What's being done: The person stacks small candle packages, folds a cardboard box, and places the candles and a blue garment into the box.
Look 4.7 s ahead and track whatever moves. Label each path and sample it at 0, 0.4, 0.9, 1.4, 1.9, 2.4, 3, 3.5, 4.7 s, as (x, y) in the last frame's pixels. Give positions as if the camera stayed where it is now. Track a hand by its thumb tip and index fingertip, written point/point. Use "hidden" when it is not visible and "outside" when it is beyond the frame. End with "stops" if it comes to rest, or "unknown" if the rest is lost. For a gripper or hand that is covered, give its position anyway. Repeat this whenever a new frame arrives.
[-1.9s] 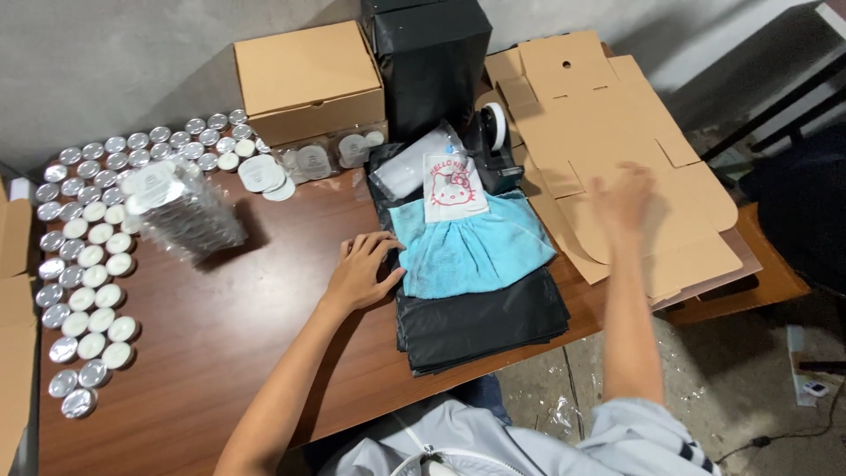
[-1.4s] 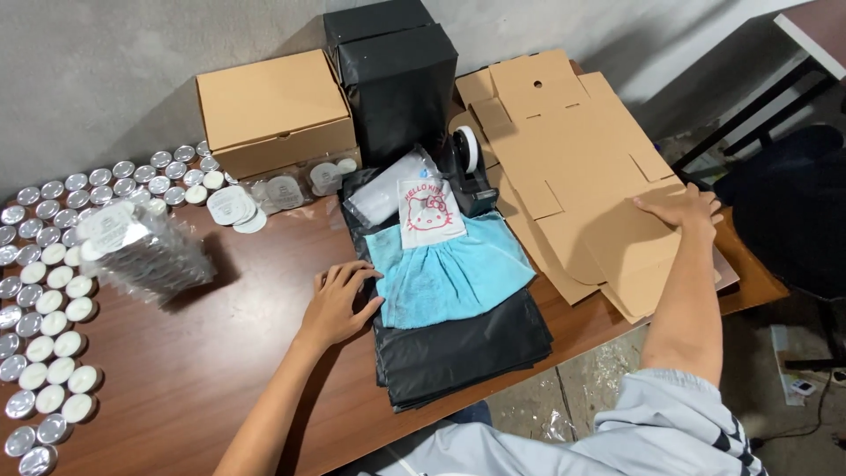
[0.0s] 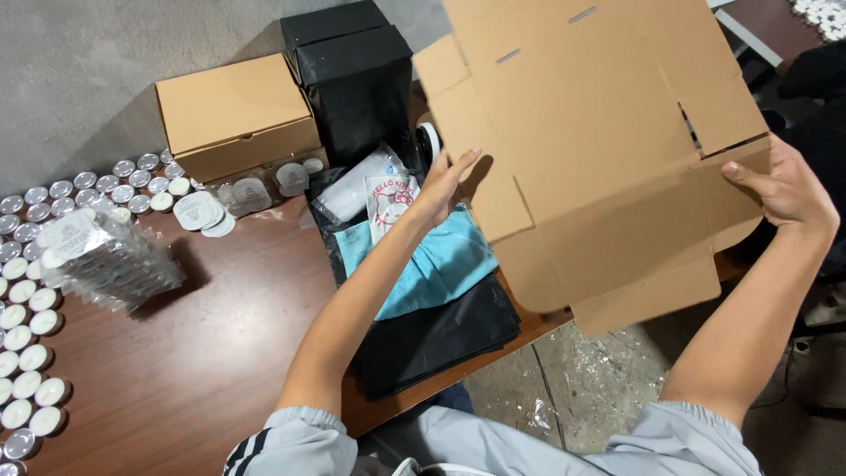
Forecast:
brown folding cardboard box: (598, 148) (479, 152) (284, 256) (279, 260) (280, 257) (255, 238) (179, 198) (240, 187) (291, 258)
left hand: (480, 149)/(474, 148) (352, 124)/(342, 104) (173, 275)/(151, 257) (182, 283)/(164, 266) (199, 282)/(178, 268) (158, 290)/(125, 280) (143, 295)/(139, 306) outside (233, 314)/(220, 293)
right hand: (724, 165)/(726, 134) (598, 181)/(601, 175) (395, 262)/(398, 213) (372, 255)/(382, 228) (413, 260)/(387, 243) (447, 232)/(430, 234) (387, 299)/(396, 318) (451, 154)/(462, 137) (299, 134)/(310, 113)

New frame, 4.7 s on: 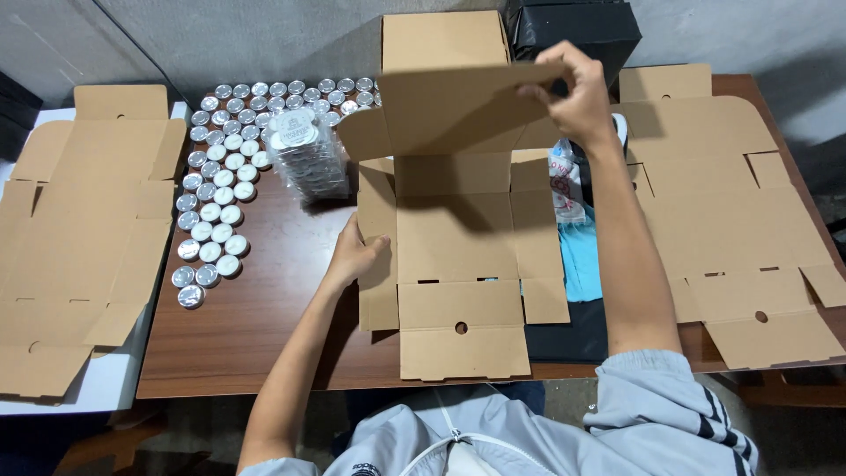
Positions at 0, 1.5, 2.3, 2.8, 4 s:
left hand: (383, 237)/(376, 216) (378, 203)/(363, 179) (370, 184)/(381, 185) (372, 180)/(390, 185) (399, 185)/(391, 183)
right hand: (514, 90)/(533, 73) (545, 143)/(555, 137) (545, 163)/(551, 156) (553, 166)/(541, 164) (533, 192)/(531, 186)

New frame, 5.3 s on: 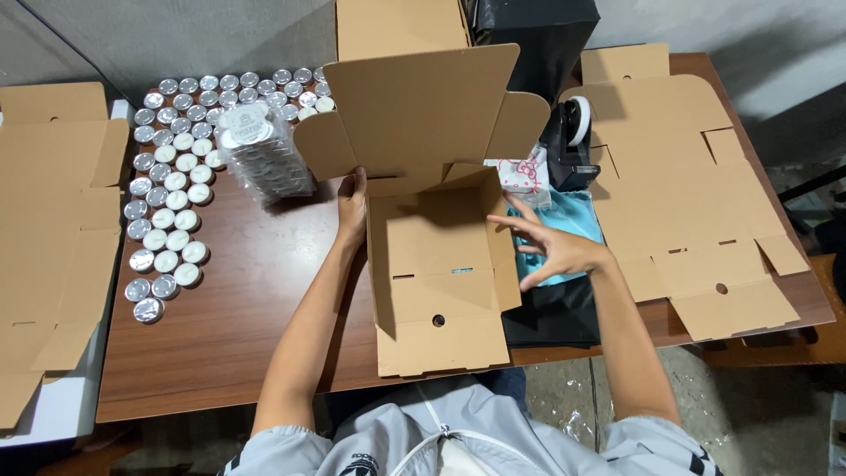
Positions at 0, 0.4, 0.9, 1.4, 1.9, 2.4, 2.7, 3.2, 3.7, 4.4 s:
left hand: (364, 163)/(372, 177) (358, 173)/(363, 172) (355, 237)/(341, 159) (372, 301)/(382, 249) (388, 274)/(386, 258) (372, 295)/(390, 272) (375, 344)/(393, 305) (373, 332)/(376, 278) (367, 266)/(384, 265) (370, 279)/(386, 271)
right hand: (519, 293)/(488, 216) (474, 275)/(479, 244) (471, 266)/(483, 238) (471, 260)/(484, 235) (477, 257)/(494, 244) (490, 300)/(489, 269) (509, 318)/(482, 300) (505, 302)/(483, 293) (496, 304)/(490, 290) (482, 298)/(487, 272)

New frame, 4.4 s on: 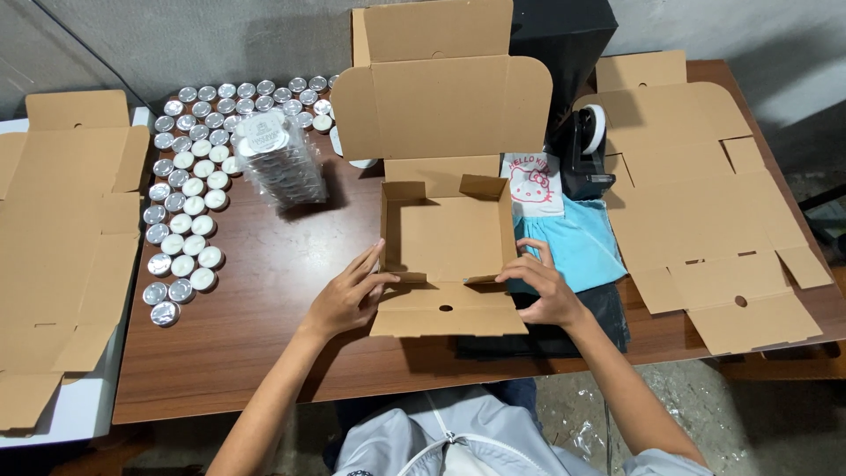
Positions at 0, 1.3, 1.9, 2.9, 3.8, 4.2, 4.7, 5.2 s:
brown folding cardboard box: (446, 202) (446, 195) (445, 197) (439, 192) (436, 195) (436, 193) (437, 186) (435, 184)
left hand: (381, 288)/(397, 280) (398, 275)/(394, 248) (400, 273)/(398, 275) (385, 210)/(379, 176) (368, 182)/(375, 177) (373, 183)/(374, 178) (372, 178)/(366, 172) (381, 183)/(353, 177)
right hand: (493, 308)/(498, 282) (494, 272)/(499, 238) (496, 271)/(499, 268) (492, 180)/(487, 167) (489, 165)/(487, 167) (494, 164)/(502, 167) (524, 173)/(511, 181) (507, 172)/(495, 170)

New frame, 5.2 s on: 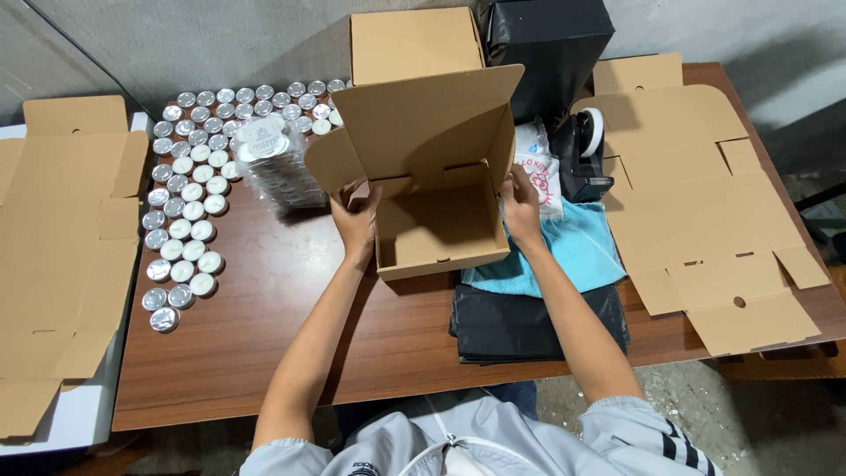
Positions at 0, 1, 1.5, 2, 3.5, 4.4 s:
left hand: (380, 186)/(351, 180) (384, 208)/(373, 193) (390, 211)/(376, 191) (369, 205)/(362, 165) (353, 163)/(366, 153) (364, 167)/(355, 143)
right hand: (506, 174)/(494, 172) (501, 181)/(500, 160) (498, 177)/(496, 157) (493, 183)/(497, 169) (490, 146)/(489, 148) (486, 158)/(484, 134)

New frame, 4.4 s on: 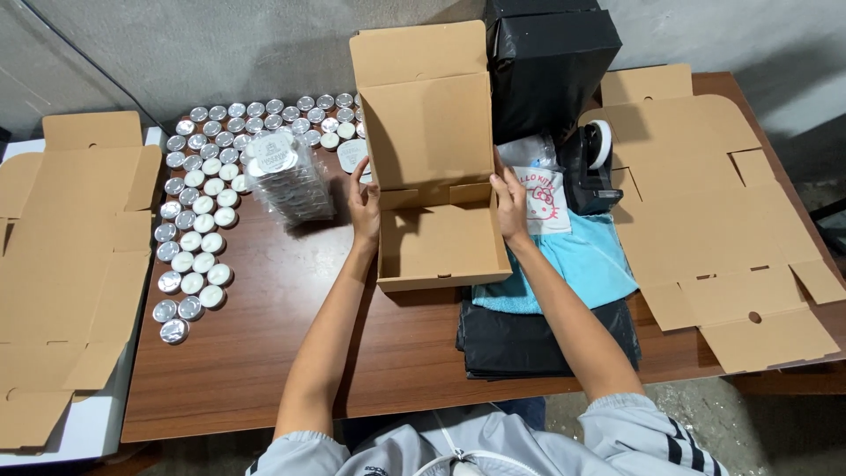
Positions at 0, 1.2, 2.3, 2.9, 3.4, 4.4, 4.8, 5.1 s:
clear packet of tealight candles: (272, 155) (272, 155) (303, 163) (436, 237) (458, 221) stops
left hand: (370, 179)/(361, 155) (345, 191)/(357, 181) (313, 204)/(278, 141) (394, 220)/(388, 202) (375, 214)/(376, 190) (365, 208)/(375, 183) (357, 223)/(358, 192) (275, 193)/(234, 128)
right hand: (490, 170)/(488, 146) (500, 174)/(520, 140) (508, 201)/(528, 171) (496, 206)/(496, 198) (478, 242)/(461, 227) (467, 237)/(468, 228) (483, 218)/(487, 205) (520, 202)/(528, 190)

